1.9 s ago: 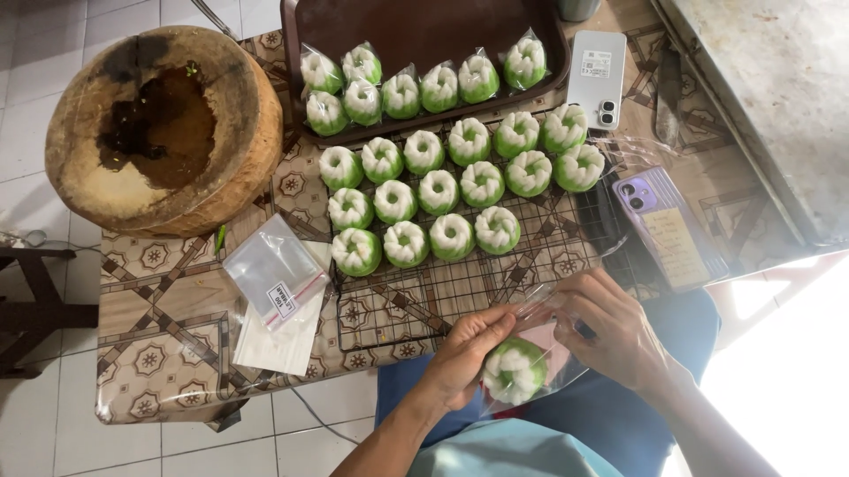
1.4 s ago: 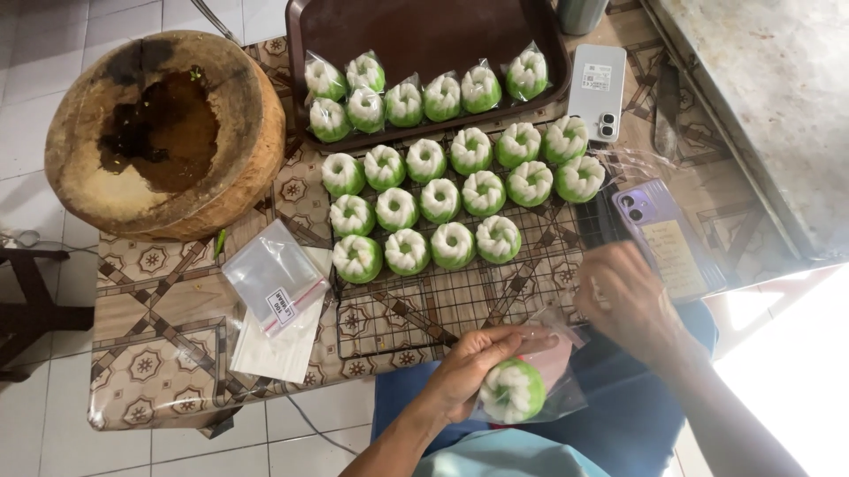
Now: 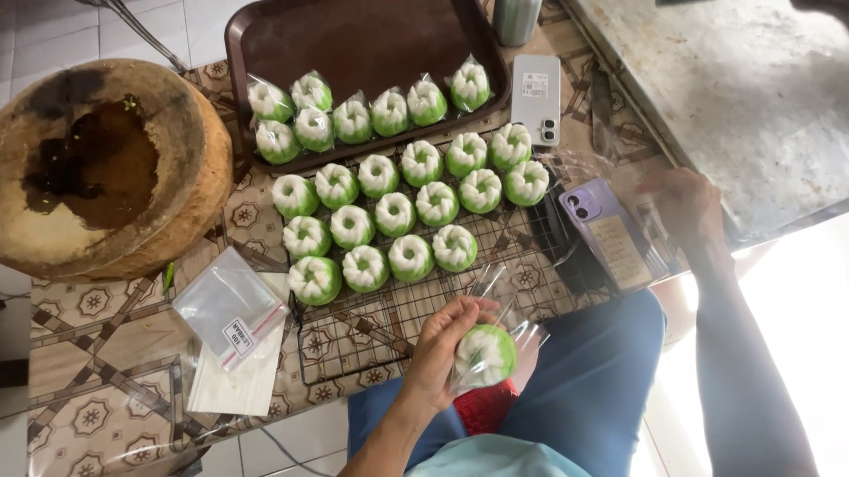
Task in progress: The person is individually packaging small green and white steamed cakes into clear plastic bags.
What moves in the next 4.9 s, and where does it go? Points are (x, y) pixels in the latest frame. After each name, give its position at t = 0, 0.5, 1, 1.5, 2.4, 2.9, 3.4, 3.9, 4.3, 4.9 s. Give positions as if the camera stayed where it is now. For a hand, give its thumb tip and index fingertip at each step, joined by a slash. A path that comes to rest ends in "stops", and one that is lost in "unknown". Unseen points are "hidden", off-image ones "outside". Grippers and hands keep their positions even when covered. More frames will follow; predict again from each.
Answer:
left hand: (480, 308)/(490, 311) (471, 302)/(482, 307) (458, 304)/(467, 312) (480, 320)/(474, 323) (465, 313)/(476, 324) (461, 314)/(478, 318) (460, 311)/(469, 325) (444, 303)/(463, 333) (444, 301)/(460, 323) (443, 303)/(460, 325)
right hand: (671, 193)/(639, 191) (647, 219)/(636, 216) (510, 320)/(504, 332) (511, 321)/(496, 315) (513, 317)/(512, 331) (518, 317)/(514, 334) (518, 325)/(523, 317) (515, 333)/(492, 334) (504, 340)/(487, 352) (502, 338)/(490, 337)

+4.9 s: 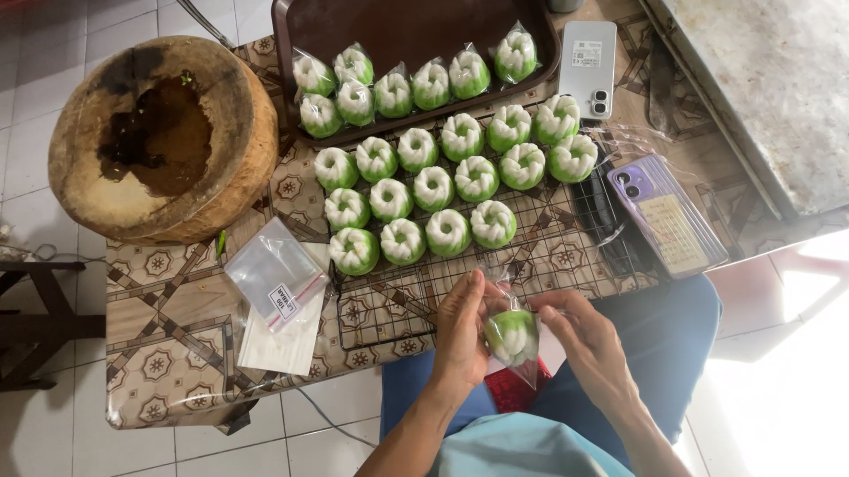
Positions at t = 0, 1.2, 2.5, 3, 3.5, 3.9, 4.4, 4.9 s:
green and white cake in clear bag: (512, 335) (521, 355) (529, 345) (526, 352) (544, 329) (530, 316) (514, 304) (411, 28)
left hand: (479, 275)/(496, 298) (509, 288)/(490, 306) (513, 312)/(505, 322) (513, 323)/(506, 323) (514, 317)/(526, 293) (507, 301)/(517, 298) (489, 287)/(501, 288) (369, 312)/(364, 289)
right hand: (539, 313)/(526, 312) (519, 366)/(514, 314) (526, 357)/(529, 323) (522, 365)/(512, 320) (557, 320)/(554, 295) (546, 338)/(533, 263) (509, 330)/(502, 280) (408, 54)/(408, 8)

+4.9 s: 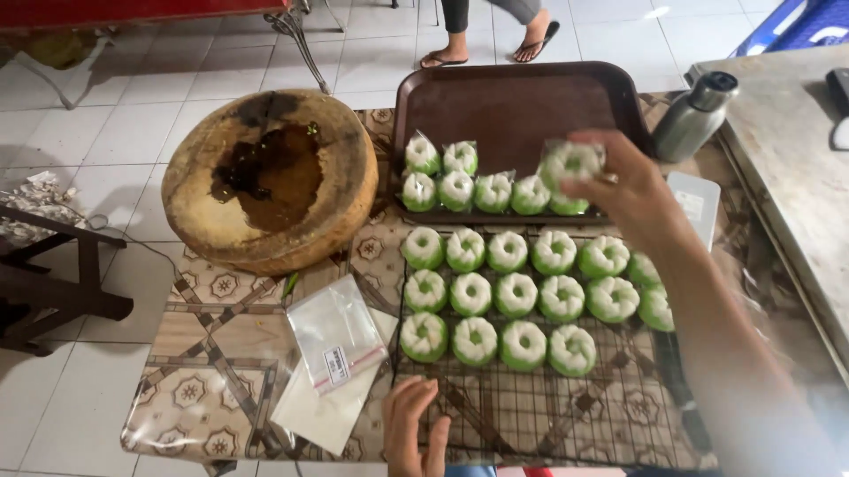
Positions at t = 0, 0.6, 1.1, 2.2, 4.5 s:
green and white cake in clear bag: (572, 168) (500, 158) (492, 159) stops
left hand: (442, 413)/(438, 385) (458, 438)/(454, 421) (470, 431)/(463, 408) (466, 424)/(463, 395) (343, 363)/(349, 362)
right hand: (560, 187)/(565, 146) (495, 171)/(496, 142) (490, 173)/(497, 143) outside (545, 110)/(535, 98)

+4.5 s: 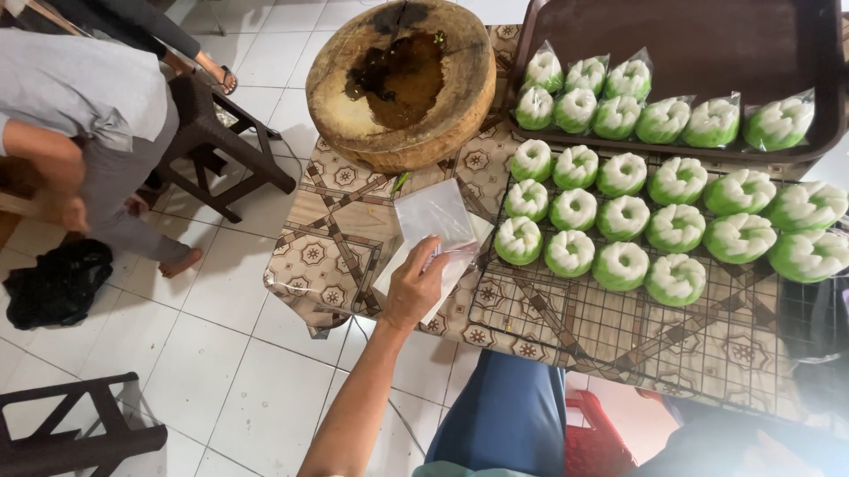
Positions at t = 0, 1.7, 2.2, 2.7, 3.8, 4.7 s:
clear plastic bag: hidden hidden (436, 222) (406, 274) (646, 442) (673, 434)
left hand: (442, 258)/(447, 259) (450, 258)/(451, 257) (435, 248)/(434, 252) (402, 255)/(407, 255) (632, 416)/(618, 424) (619, 383)/(655, 395)

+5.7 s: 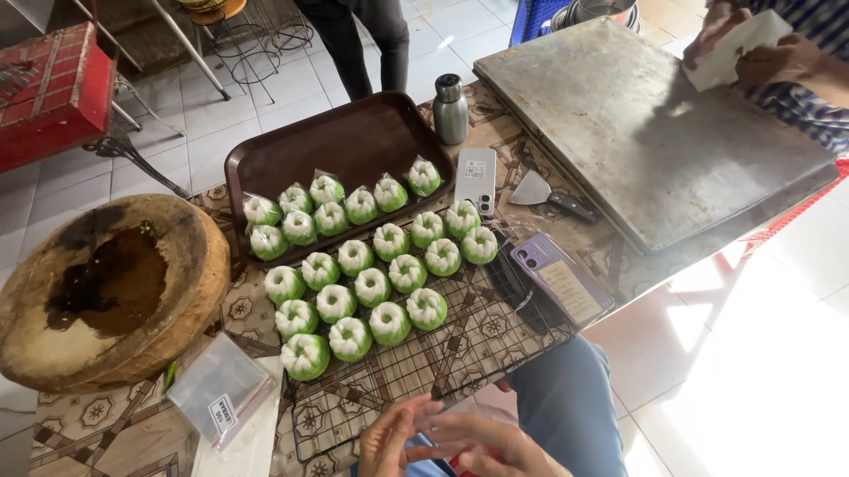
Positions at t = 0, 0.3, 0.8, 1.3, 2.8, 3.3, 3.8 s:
clear plastic bag: (448, 427) (460, 420) (472, 411) (455, 418) (437, 420) stops
left hand: (409, 409)/(430, 396) (404, 408)/(420, 387) (417, 409)/(420, 409) (399, 410)/(413, 393) (405, 406)/(400, 382) (407, 407)/(397, 376) (406, 407)/(402, 384)
right hand: (460, 448)/(425, 428) (465, 439)/(431, 425) (454, 443)/(434, 425) (445, 450)/(419, 422) (413, 474)/(405, 441) outside/(398, 429) outside/(402, 437)

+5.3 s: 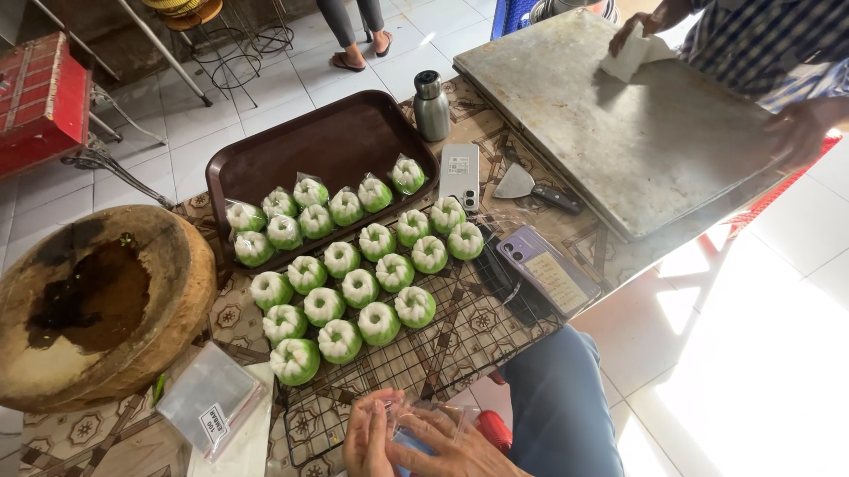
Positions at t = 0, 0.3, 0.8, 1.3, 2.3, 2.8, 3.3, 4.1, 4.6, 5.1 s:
green and white steamed cake: (415, 306) (415, 306) (415, 306) (415, 306) (415, 306) (409, 309) (401, 315) (440, 367) (418, 381) (416, 374)
clear plastic bag: (424, 428) (423, 427) (420, 433) (414, 437) (345, 388) (350, 384) (347, 382) (357, 389) (378, 382) (384, 379)
left hand: (380, 403)/(393, 396) (375, 404)/(392, 397) (372, 408)/(392, 398) (369, 410)/(390, 402) (284, 388)/(308, 378) (286, 382)/(309, 371) (283, 377)/(305, 370) (313, 389)/(327, 374) (334, 387)/(341, 371) (340, 382)/(351, 360)
right hand: outside/(379, 441) outside/(378, 444) outside/(381, 446) (453, 427)/(390, 415) (419, 325)/(418, 276) (408, 329)/(412, 287) (396, 324)/(412, 284) (467, 384)/(453, 361) (434, 383)/(428, 366) (431, 380)/(429, 359)

